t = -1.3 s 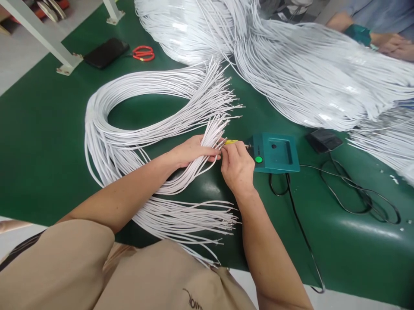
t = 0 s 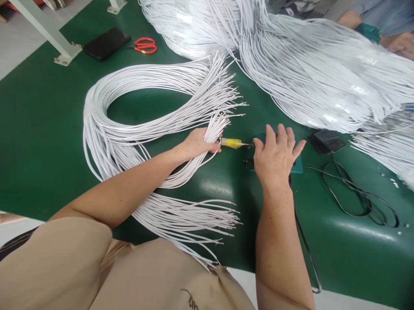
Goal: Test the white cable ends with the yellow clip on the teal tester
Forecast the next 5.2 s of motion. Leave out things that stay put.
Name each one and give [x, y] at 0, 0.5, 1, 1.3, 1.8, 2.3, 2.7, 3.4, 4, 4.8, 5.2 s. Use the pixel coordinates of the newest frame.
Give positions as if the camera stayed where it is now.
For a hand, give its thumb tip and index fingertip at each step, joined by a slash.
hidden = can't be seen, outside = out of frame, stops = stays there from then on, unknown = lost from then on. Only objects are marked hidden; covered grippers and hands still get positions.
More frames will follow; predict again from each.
single white cable: [203, 164] [202, 165] [212, 179] stops
left hand: [221, 148]/[220, 138] [221, 141]/[219, 129] [221, 146]/[220, 137] [220, 149]/[219, 144] [224, 148]/[221, 141] [223, 153]/[221, 143] [223, 152]/[220, 143] [224, 151]/[222, 141] [223, 153]/[230, 135] [224, 154]/[231, 135] [225, 155]/[230, 140]
right hand: [255, 139]/[263, 124] [213, 158]/[208, 158] [222, 150]/[221, 154] [226, 160]/[218, 156] [224, 150]/[220, 143] [228, 141]/[229, 143] [231, 141]/[233, 149] [238, 136]/[229, 141] [240, 134]/[229, 136] [231, 142]/[227, 145] [229, 145]/[229, 149]

